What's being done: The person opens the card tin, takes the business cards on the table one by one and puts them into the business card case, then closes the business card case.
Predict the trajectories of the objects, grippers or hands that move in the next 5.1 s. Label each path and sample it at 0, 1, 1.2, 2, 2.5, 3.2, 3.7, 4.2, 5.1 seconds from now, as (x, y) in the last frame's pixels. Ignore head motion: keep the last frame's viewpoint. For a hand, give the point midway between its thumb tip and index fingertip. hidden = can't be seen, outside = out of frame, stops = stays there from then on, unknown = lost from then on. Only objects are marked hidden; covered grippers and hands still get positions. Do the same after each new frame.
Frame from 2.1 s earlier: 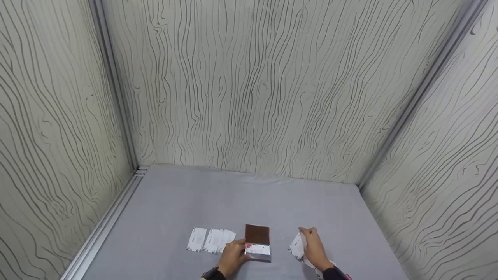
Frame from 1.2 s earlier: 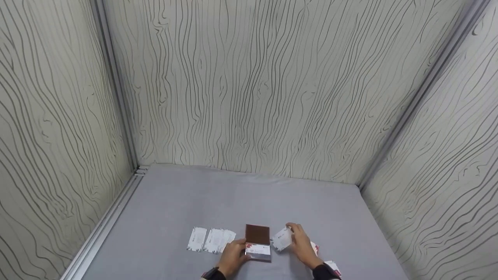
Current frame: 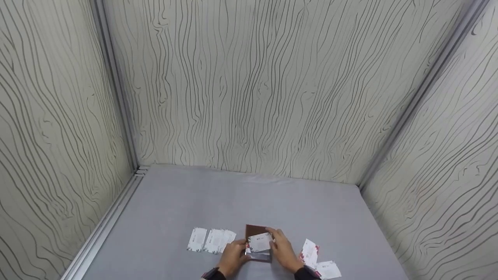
right hand: (275, 241) (271, 249) (271, 250) (271, 253) (271, 254) (273, 253) (283, 255) (301, 259) (314, 263)

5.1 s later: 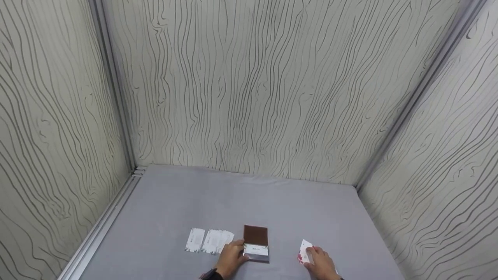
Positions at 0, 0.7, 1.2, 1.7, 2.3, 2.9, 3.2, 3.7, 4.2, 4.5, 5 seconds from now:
white business card with red flowers: (305, 250) (305, 251) (305, 254) (308, 255) (308, 255) (309, 256) (308, 256) (294, 248) (280, 238) (270, 238) (261, 241)
right hand: (311, 264) (312, 262) (311, 264) (313, 261) (315, 255) (319, 252) (319, 250) (306, 243) (294, 238) (284, 239) (275, 243)

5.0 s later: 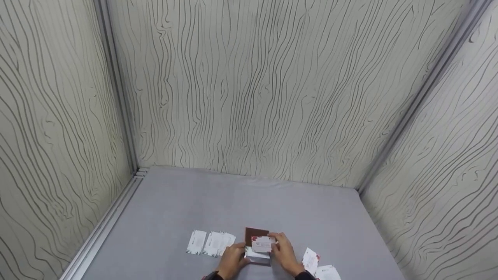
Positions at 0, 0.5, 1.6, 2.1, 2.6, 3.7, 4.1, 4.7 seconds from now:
white business card with red flowers: (262, 243) (259, 248) (257, 248) (255, 249) (255, 252) stops
right hand: (277, 246) (273, 252) (270, 251) (269, 254) (270, 256) (274, 257) (283, 262) (297, 264)

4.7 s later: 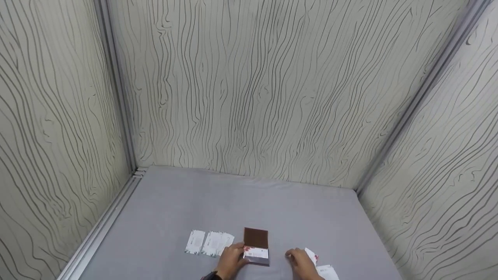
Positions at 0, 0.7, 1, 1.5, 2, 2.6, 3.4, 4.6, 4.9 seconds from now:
white business card with red flowers: (312, 256) (308, 260) (308, 261) (309, 260) (308, 265) (307, 264) (293, 251) (266, 246) (263, 247)
right hand: (295, 264) (312, 264) (314, 268) (314, 267) (317, 269) (318, 261) (305, 248) (280, 247) (278, 249)

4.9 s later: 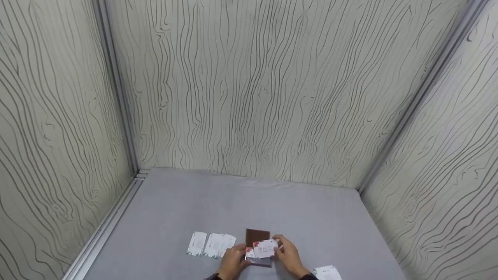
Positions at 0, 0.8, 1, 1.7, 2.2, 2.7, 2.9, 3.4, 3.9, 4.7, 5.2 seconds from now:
white business card with red flowers: (265, 248) (259, 250) (258, 250) stops
right hand: (280, 250) (272, 254) (271, 255) (271, 256) (271, 258) (271, 260) (273, 261) (296, 265) (313, 273) (323, 278) (323, 279)

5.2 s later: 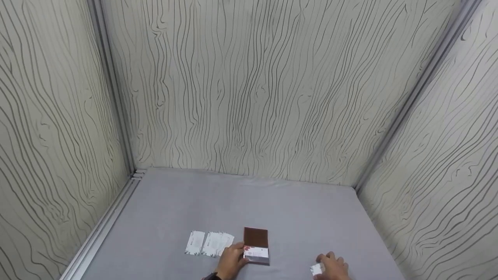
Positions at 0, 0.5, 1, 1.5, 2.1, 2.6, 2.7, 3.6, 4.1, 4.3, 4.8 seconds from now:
white business card with green pattern: (317, 269) (318, 270) (310, 261) (303, 258) (290, 254) (281, 246) (278, 245) (259, 246) (258, 250) stops
right hand: (320, 277) (324, 269) (319, 261) (310, 258) (298, 255) (292, 249) (289, 248) (271, 249) (268, 251) (267, 252) (263, 257)

